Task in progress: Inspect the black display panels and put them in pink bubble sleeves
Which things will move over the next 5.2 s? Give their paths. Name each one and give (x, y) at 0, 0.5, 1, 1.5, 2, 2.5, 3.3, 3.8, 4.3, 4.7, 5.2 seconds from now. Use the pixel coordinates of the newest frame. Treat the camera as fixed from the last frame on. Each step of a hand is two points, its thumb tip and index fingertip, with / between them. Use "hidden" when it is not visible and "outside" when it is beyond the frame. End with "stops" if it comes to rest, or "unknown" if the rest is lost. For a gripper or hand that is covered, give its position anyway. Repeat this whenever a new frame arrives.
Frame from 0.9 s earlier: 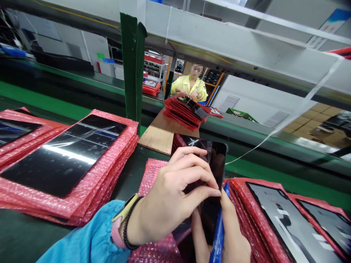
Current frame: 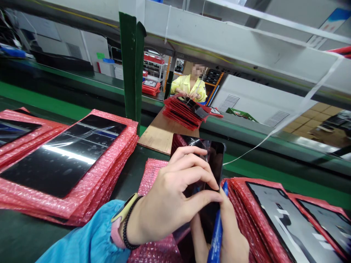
black display panel: (198, 197) (201, 197) (209, 194) (207, 183) (237, 212) (275, 239) (245, 227) (232, 232) (223, 231) (214, 229) (201, 229)
blue pen: (218, 228) (231, 225) (256, 229) (283, 243) hidden hidden (322, 220) (302, 209) (295, 209) (266, 192) (254, 193)
left hand: (220, 190)/(220, 195) (196, 169)/(208, 155) (186, 143)/(187, 122) (181, 152)/(182, 146) (196, 177)/(189, 183) (236, 230)/(225, 175) (235, 248)/(217, 168) (191, 167)/(202, 142) (195, 160)/(191, 136) (189, 154)/(186, 134) (176, 161)/(179, 143)
right hand: (200, 205)/(212, 182) (204, 200)/(215, 179) (224, 193)/(305, 191) (222, 209)/(238, 192) unknown

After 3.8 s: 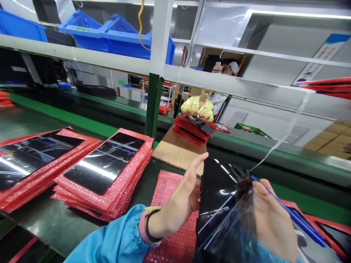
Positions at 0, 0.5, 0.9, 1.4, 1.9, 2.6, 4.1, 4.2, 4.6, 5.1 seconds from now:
black display panel: (226, 218) (222, 223) (216, 225) (207, 230) (166, 232) (169, 227) (107, 161) (106, 161) (105, 164) (105, 164)
blue pen: (288, 212) (286, 214) (263, 201) (255, 203) (220, 201) (201, 235) (213, 246) (218, 249) (215, 253) (213, 253)
pink bubble sleeve: (173, 219) (173, 219) (173, 219) (173, 219) (173, 219) (172, 224) (110, 165) (110, 166) (108, 168) (108, 168)
left hand: (195, 168)/(204, 155) (199, 168)/(196, 150) (195, 164)/(193, 149) (186, 170)/(188, 156) (159, 183)/(165, 176) (145, 234)/(150, 216) (105, 147)/(105, 142) unknown
right hand: (258, 187)/(264, 186) (251, 186)/(261, 187) (237, 184)/(244, 182) (232, 183)/(241, 182) (211, 192)/(210, 189) (192, 223)/(190, 212) (209, 228)/(199, 216) (211, 229)/(200, 224) (188, 234)/(200, 253) (188, 234)/(200, 252)

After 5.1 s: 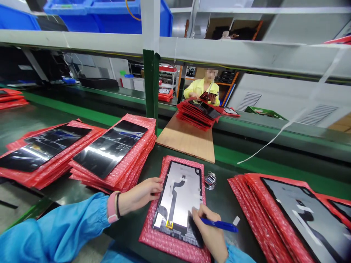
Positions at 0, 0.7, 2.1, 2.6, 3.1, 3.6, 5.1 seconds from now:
black display panel: (179, 203) (181, 199) (194, 148) (212, 146) (219, 149) (237, 146) (194, 129)
blue pen: (215, 224) (239, 212) (257, 166) (265, 167) (269, 183) hidden (246, 181)
left hand: (164, 191)/(165, 182) (172, 186)/(177, 176) (186, 131)/(184, 116) (191, 144)/(205, 143) (211, 188)/(225, 195) (186, 127)/(183, 133) (147, 118)/(150, 118)
right hand: (192, 208)/(203, 223) (224, 194)/(221, 197) (226, 150)/(221, 143) (272, 152)/(232, 142) (253, 168)/(224, 153) unknown

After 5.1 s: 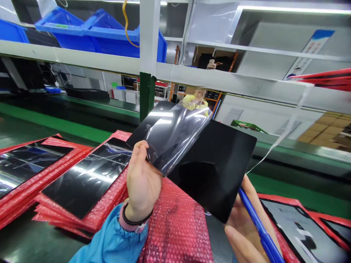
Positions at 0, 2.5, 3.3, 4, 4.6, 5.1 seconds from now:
black display panel: (195, 157) (180, 178) (197, 196) (199, 189) (212, 199) (237, 210)
blue pen: (259, 225) (261, 254) (257, 248) (255, 237) (308, 257) (316, 220)
left hand: (143, 145)/(146, 145) (145, 144)/(145, 150) (161, 159)/(171, 168) (170, 169)/(179, 178) (177, 186)/(191, 195) (206, 212)/(180, 161)
right hand: (229, 217)/(241, 172) (223, 219)/(220, 237) (207, 221)/(207, 194) (203, 217)/(229, 211) (243, 216)/(250, 230) (269, 203)/(305, 209)

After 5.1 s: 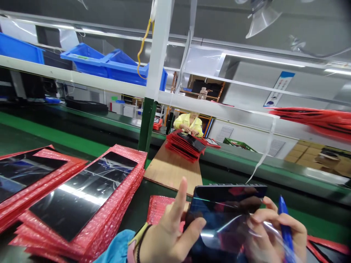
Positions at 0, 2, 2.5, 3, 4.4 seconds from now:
black display panel: (225, 223) (208, 224) (207, 228) (210, 227) outside
blue pen: (286, 230) (261, 218) (261, 218) (262, 218) (215, 225)
left hand: (199, 226)/(178, 176) (185, 178)/(185, 160) (186, 176)/(184, 160) (186, 182)/(187, 161) (163, 219)/(157, 195)
right hand: (252, 217)/(278, 221) (238, 201)/(242, 194) (235, 201)/(237, 190) (235, 198)/(242, 190) (204, 214)/(202, 214)

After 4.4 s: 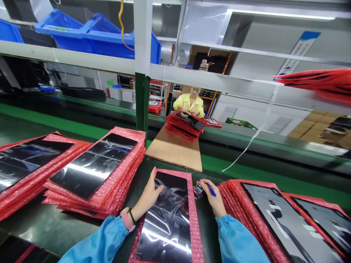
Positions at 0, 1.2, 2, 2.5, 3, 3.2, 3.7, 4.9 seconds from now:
black display panel: (166, 218) (167, 216) (128, 186) (99, 159) (97, 162) stops
black display panel: hidden hidden (168, 215) (168, 215) (168, 215) (168, 215) (167, 214) (190, 168)
blue pen: (210, 188) (183, 221) (195, 213) (199, 221) (202, 232) (199, 228) (203, 222) (251, 199)
pink bubble sleeve: (171, 218) (168, 214) (128, 200) (104, 164) (101, 166) stops
left hand: (164, 185)/(159, 167) (153, 201)/(149, 192) (123, 167)/(130, 150) (95, 145)/(94, 132) (152, 211)/(154, 197) (149, 213)/(156, 199) (158, 198)/(157, 194) (180, 154)/(179, 143)
right hand: (201, 180)/(199, 181) (175, 214)/(174, 199) (185, 208)/(186, 194) (188, 208)/(181, 214) (178, 219)/(187, 230) (178, 218)/(190, 231) (182, 212)/(191, 227) (216, 172)/(218, 174)

